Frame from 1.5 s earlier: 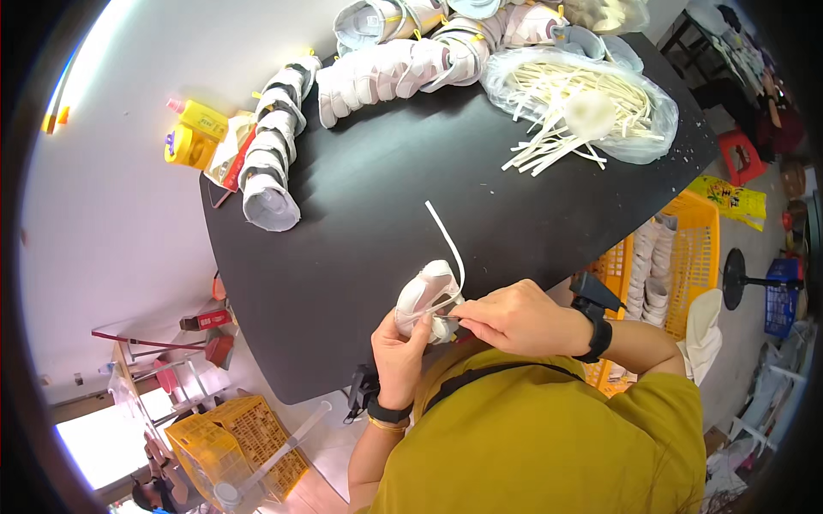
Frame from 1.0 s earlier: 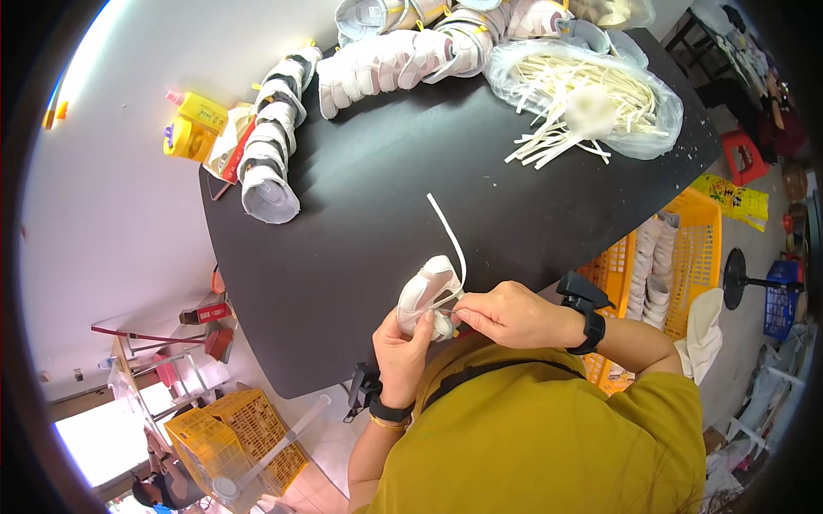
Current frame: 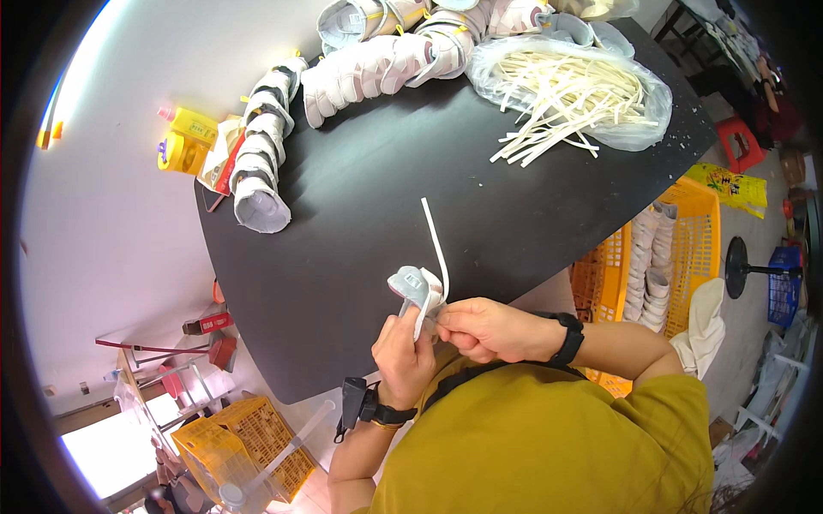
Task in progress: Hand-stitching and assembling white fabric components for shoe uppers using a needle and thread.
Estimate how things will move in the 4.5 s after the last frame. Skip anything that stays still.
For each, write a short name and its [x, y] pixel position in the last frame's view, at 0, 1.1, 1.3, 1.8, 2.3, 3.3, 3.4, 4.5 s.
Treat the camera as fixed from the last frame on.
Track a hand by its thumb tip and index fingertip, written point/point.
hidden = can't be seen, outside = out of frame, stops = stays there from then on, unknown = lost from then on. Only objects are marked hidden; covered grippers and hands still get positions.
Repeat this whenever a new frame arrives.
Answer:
white and pink fabric shoe upper: [418, 293] [416, 289] [396, 281] [401, 296] [402, 301] [423, 313] [424, 313] [445, 319]
flat white shoelace: [440, 257] [442, 252] [432, 245] [430, 272] [408, 251] [398, 262] [399, 262] [446, 306]
wooden-handled lacing hook: hidden hidden hidden hidden hidden [448, 306] [449, 306] [492, 273]
left hand: [418, 325]/[420, 298] [410, 320]/[420, 298] [389, 309]/[396, 288] [401, 329]/[402, 304] [390, 335]/[405, 315] [440, 340]/[450, 323] [440, 338]/[449, 321] [447, 362]/[462, 337]
right hand: [444, 322]/[450, 341] [421, 313]/[432, 331] [413, 302]/[417, 323] [426, 328]/[437, 325] [493, 275]/[483, 276] [436, 319]/[432, 312] [435, 318]/[433, 311] [455, 275]/[451, 276]

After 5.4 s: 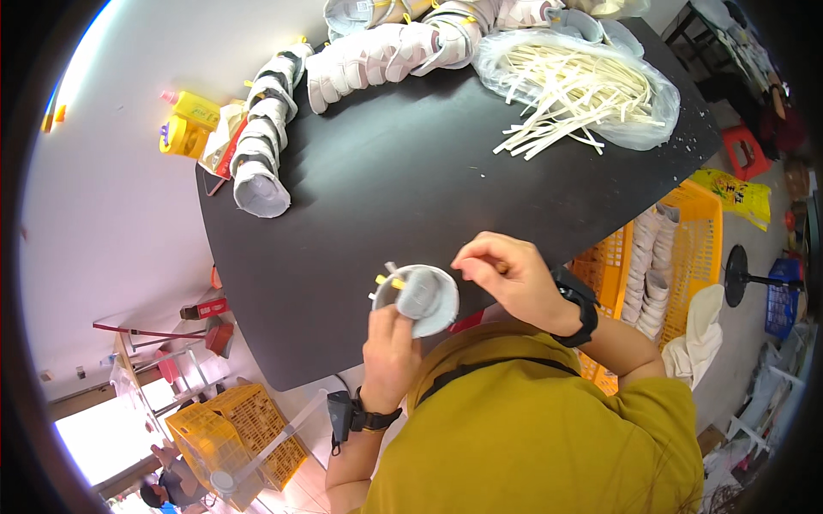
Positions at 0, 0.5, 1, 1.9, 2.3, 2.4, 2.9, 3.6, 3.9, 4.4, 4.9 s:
white and pink fabric shoe upper: [417, 299] [403, 279] [408, 284] [414, 274] [413, 274] [413, 276] [426, 280] [428, 284] [427, 308] [411, 311] [412, 305]
flat white shoelace: [392, 271] [410, 287] [417, 288] [423, 280] [403, 255] [399, 258] [404, 270] [389, 267] [400, 280] [420, 302] [440, 324]
wooden-handled lacing hook: [499, 267] [439, 318] [446, 287] [445, 329] [449, 320] [446, 321] [455, 312] [471, 330] [470, 318] [463, 309] [455, 300]
left hand: [406, 328]/[413, 308] [392, 302]/[407, 292] [402, 303]/[416, 297] [420, 301]/[421, 287] [413, 304]/[413, 297] [415, 305]/[413, 295] [422, 303]/[435, 286] [434, 309]/[432, 294] [432, 328]/[433, 302] [422, 328]/[422, 299] [421, 325]/[427, 308]
right hand: [464, 268]/[460, 269] [425, 314]/[424, 294] [432, 284]/[429, 282] [448, 312]/[437, 295] [438, 303]/[434, 290] [442, 300]/[436, 288] [449, 291]/[453, 287] [459, 312]/[465, 304] [457, 326]/[457, 317] [445, 332]/[447, 332] [443, 323]/[453, 331]

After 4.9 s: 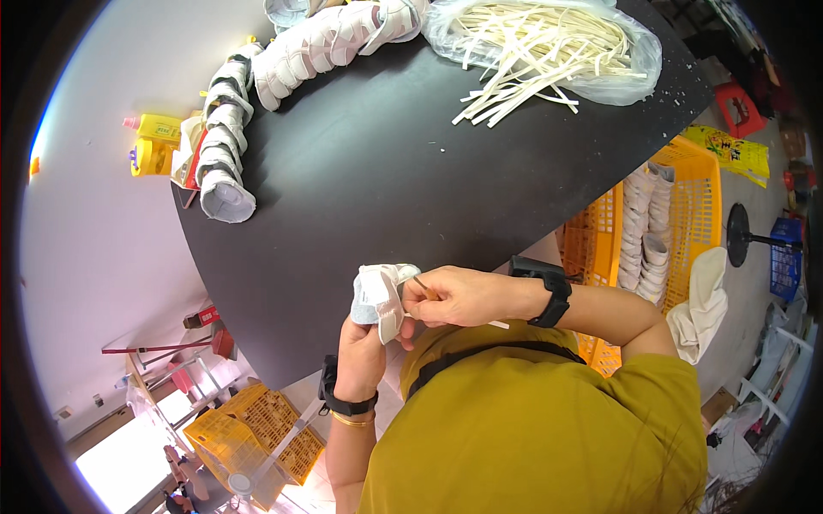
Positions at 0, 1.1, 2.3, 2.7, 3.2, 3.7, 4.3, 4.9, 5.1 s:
flat white shoelace: [409, 314] [371, 292] [392, 304] [388, 297] [390, 291] [404, 317] [411, 266] [398, 258] [394, 264]
wooden-handled lacing hook: [423, 287] [426, 317] [417, 324] [416, 323] [442, 330] [468, 345] [423, 300] [412, 294] [413, 305]
left hand: [393, 315]/[399, 297] [358, 313]/[365, 297] [378, 320]/[386, 305] [374, 316]/[383, 303] [379, 313]/[388, 299] [379, 314]/[390, 297] [396, 315]/[406, 297] [390, 319]/[388, 293] [388, 321]/[385, 297]
right hand: [412, 312]/[424, 320] [399, 308]/[389, 301] [413, 307]/[419, 302] [411, 300]/[415, 295] [426, 324]/[407, 307] [430, 322]/[427, 316] [406, 306]/[404, 293] [393, 302]/[405, 290] [394, 313]/[400, 300]

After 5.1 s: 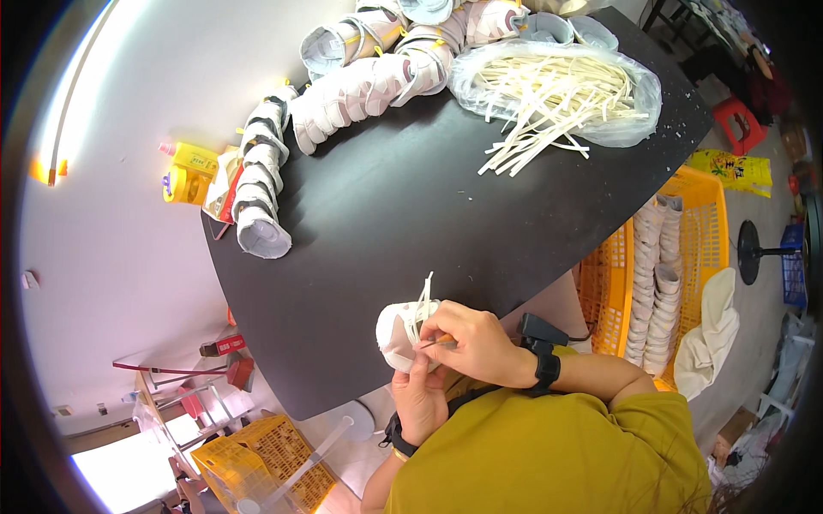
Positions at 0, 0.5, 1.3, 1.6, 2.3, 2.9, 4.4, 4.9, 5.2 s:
white and pink fabric shoe upper: [404, 333] [402, 336] [402, 333] [400, 339] [417, 349] [411, 335] [401, 340] [398, 333] [403, 331]
flat white shoelace: [424, 303] [421, 364] [432, 348] [424, 340] [438, 350] [417, 346] [419, 364] [416, 356] [419, 352]
wooden-handled lacing hook: [442, 341] [437, 358] [448, 345] [447, 356] [462, 340] [468, 356] [425, 361] [422, 354] [422, 349]
left hand: [418, 356]/[415, 334] [426, 360]/[419, 342] [418, 361]/[417, 345] [410, 361]/[410, 343] [420, 365]/[407, 341] [415, 361]/[406, 336] [406, 362]/[393, 347] [408, 357]/[397, 344] [409, 355]/[403, 346]
right hand: [425, 348]/[430, 336] [425, 360]/[431, 350] [428, 345]/[435, 335] [432, 354]/[429, 337] [442, 360]/[431, 340] [441, 364]/[448, 361] [435, 367]/[440, 363] [431, 359]/[437, 365] [429, 352]/[437, 365]

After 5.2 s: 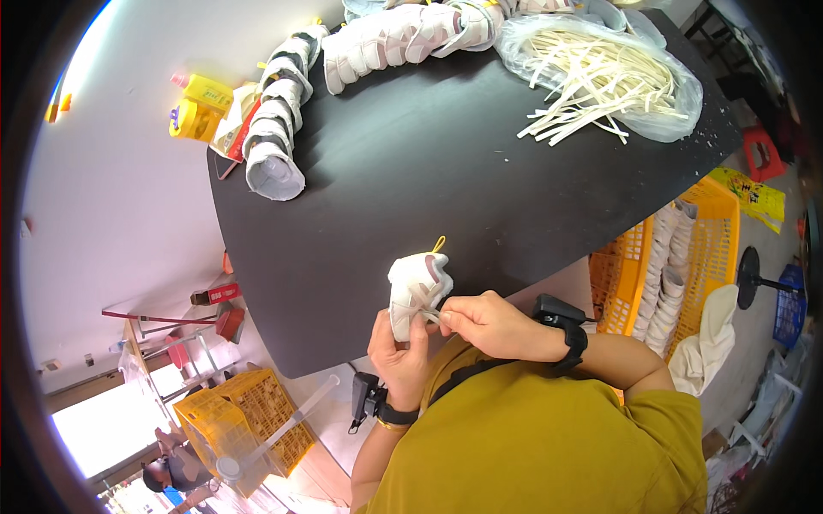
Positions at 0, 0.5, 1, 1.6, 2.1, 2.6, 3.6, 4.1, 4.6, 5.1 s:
white and pink fabric shoe upper: [417, 290] [409, 281] [403, 278] [406, 282] [402, 278] [400, 267] [409, 285] [444, 300] [452, 303] [455, 300]
flat white shoelace: [432, 315] [423, 310] [417, 306] [419, 310] [415, 305] [406, 297] [424, 307] [435, 313] [438, 263] [447, 272]
wooden-handled lacing hook: [436, 312] hidden hidden hidden [412, 298] [419, 292] [435, 278] [437, 248] [451, 251] [443, 239]
left hand: [420, 318]/[415, 307] [412, 314]/[411, 307] [410, 307]/[412, 304] [410, 309]/[412, 306] [405, 306]/[402, 302] [397, 298]/[396, 292] [417, 315]/[433, 309] [429, 313]/[427, 304] [428, 310]/[427, 301] [437, 298]/[441, 288]
right hand: [444, 316]/[449, 331] [431, 314]/[440, 328] [427, 313]/[440, 314] [424, 313]/[434, 325] [420, 303]/[426, 312] [417, 302]/[419, 318] [437, 296]/[432, 288] [422, 266]/[423, 257] [440, 287]/[458, 290] [435, 269]/[445, 277]

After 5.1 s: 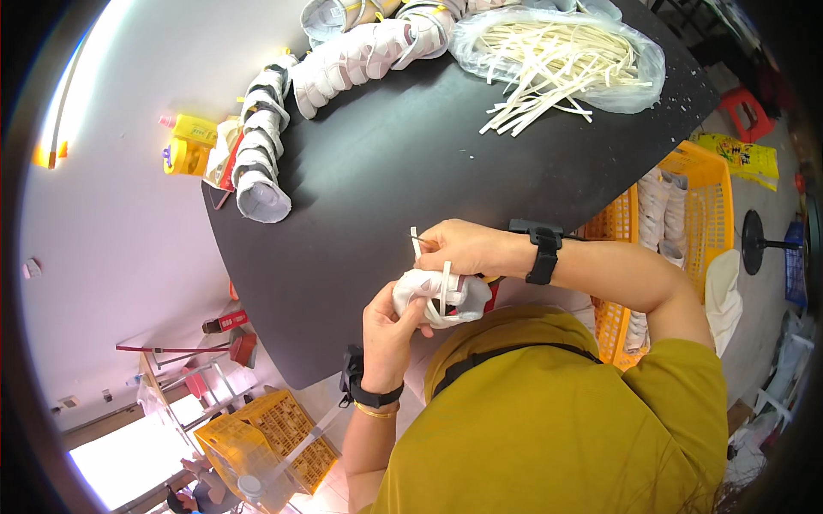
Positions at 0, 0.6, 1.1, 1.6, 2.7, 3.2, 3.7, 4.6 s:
white and pink fabric shoe upper: [438, 297] [415, 283] [422, 289] [421, 290] [417, 290] [396, 280] [378, 282] [404, 291]
flat white shoelace: [430, 271] [423, 277] [431, 302] [433, 300] [438, 306] [424, 298] [402, 292] hidden
wooden-handled lacing hook: [422, 240] [457, 275] [461, 302] [455, 302] [446, 303] [428, 298] hidden hidden
left hand: [421, 297]/[425, 287] [410, 286]/[414, 275] [415, 301]/[419, 287] [426, 303]/[423, 288] [422, 303]/[411, 289] [408, 304]/[401, 292] [393, 304]/[387, 292] [408, 308]/[403, 295]
right hand: [417, 270]/[429, 277] [434, 280]/[433, 265] [448, 309]/[456, 305] [450, 307]/[460, 304] [460, 308]/[458, 305] [439, 298]/[444, 324] [413, 302]/[428, 310] [422, 303]/[431, 319]

